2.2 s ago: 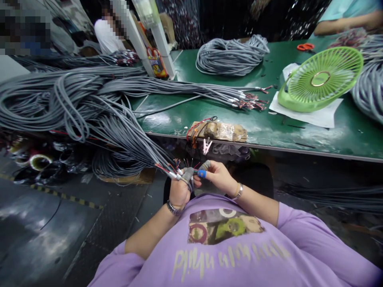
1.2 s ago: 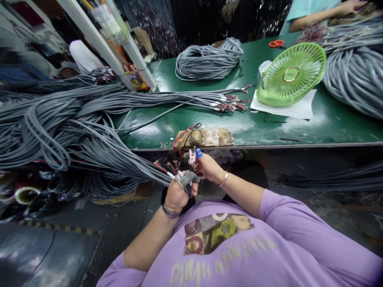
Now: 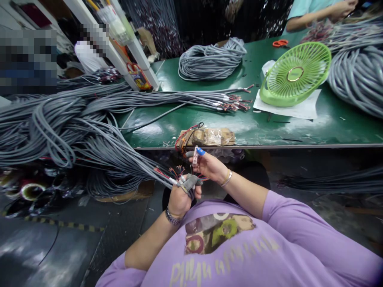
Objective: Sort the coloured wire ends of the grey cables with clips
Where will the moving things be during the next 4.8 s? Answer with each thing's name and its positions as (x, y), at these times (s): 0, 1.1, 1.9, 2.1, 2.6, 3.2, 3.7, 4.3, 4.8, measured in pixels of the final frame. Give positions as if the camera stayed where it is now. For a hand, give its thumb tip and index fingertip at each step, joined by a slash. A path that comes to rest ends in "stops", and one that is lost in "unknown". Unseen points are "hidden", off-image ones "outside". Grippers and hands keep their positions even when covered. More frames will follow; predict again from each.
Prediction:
left hand: (196, 176)/(198, 183) (195, 174)/(197, 181) (195, 169)/(195, 174) (195, 171)/(197, 177) (205, 181)/(205, 189) (204, 181)/(206, 188) (196, 175)/(199, 180) (197, 174)/(199, 182) (193, 174)/(196, 179)
right hand: (197, 147)/(192, 155) (200, 145)/(191, 154) (197, 146)/(192, 153) (199, 148)/(194, 160) (196, 175)/(200, 175) (195, 171)/(199, 170) (205, 153)/(202, 163) (193, 170)/(199, 173) (203, 150)/(199, 162)

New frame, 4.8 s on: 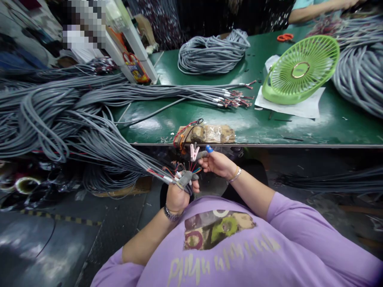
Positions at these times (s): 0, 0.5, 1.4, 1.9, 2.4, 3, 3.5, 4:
left hand: (191, 172)/(194, 176) (192, 168)/(195, 174) (192, 169)/(194, 173) (192, 168)/(194, 171) (189, 169)/(194, 173) (191, 167)/(194, 171) (195, 174)/(197, 179) (201, 177)/(202, 184)
right hand: (202, 147)/(198, 159) (198, 141)/(189, 153) (200, 142)/(191, 152) (199, 140)/(190, 150) (199, 141)/(190, 151) (198, 139)/(190, 149) (198, 161)/(199, 167) (194, 167)/(196, 169)

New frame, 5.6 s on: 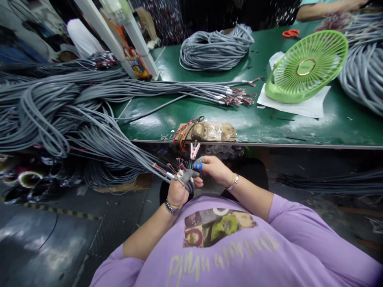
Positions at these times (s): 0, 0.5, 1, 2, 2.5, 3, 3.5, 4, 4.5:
right hand: (193, 166)/(196, 168) (190, 167)/(194, 168) (192, 166)/(197, 168) (201, 141)/(195, 154) (198, 136)/(190, 149) (202, 138)/(190, 151) (199, 140)/(188, 151) (198, 137)/(188, 149) (197, 142)/(189, 151)

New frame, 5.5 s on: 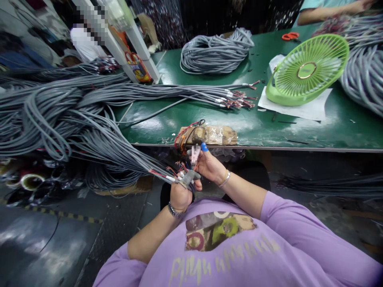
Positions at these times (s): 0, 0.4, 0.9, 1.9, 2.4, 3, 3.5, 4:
left hand: (193, 171)/(198, 177) (191, 173)/(195, 181) (193, 169)/(196, 175) (197, 177)/(200, 184) (195, 176)/(199, 182) (191, 172)/(194, 181) stops
right hand: (202, 142)/(190, 152) (198, 146)/(191, 152) (199, 141)/(190, 150) (198, 169)/(200, 172) (196, 170)/(200, 173) (200, 145)/(191, 156) (198, 141)/(191, 150) (203, 142)/(191, 155)

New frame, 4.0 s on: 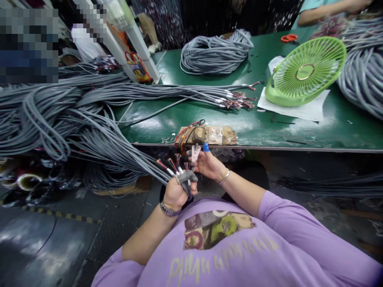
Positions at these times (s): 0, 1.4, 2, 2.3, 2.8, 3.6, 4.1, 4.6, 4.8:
right hand: (203, 142)/(191, 155) (197, 175)/(199, 175) (199, 165)/(200, 167) (193, 171)/(196, 173) (204, 149)/(199, 160) (201, 142)/(190, 153) (198, 144)/(189, 153) (200, 142)/(191, 151) (202, 142)/(191, 152)

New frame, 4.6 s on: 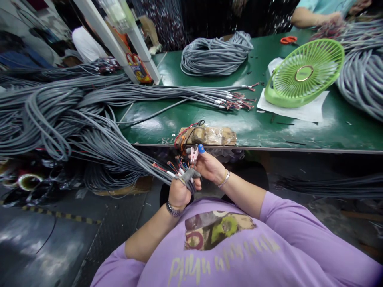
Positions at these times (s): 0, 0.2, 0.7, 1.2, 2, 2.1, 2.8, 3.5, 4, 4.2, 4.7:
right hand: (200, 142)/(191, 152) (202, 142)/(190, 153) (197, 148)/(196, 157) (198, 143)/(190, 152) (203, 154)/(201, 159) (201, 162)/(200, 162) (199, 175)/(202, 173) (196, 173)/(201, 173) (195, 174)/(198, 174) stops

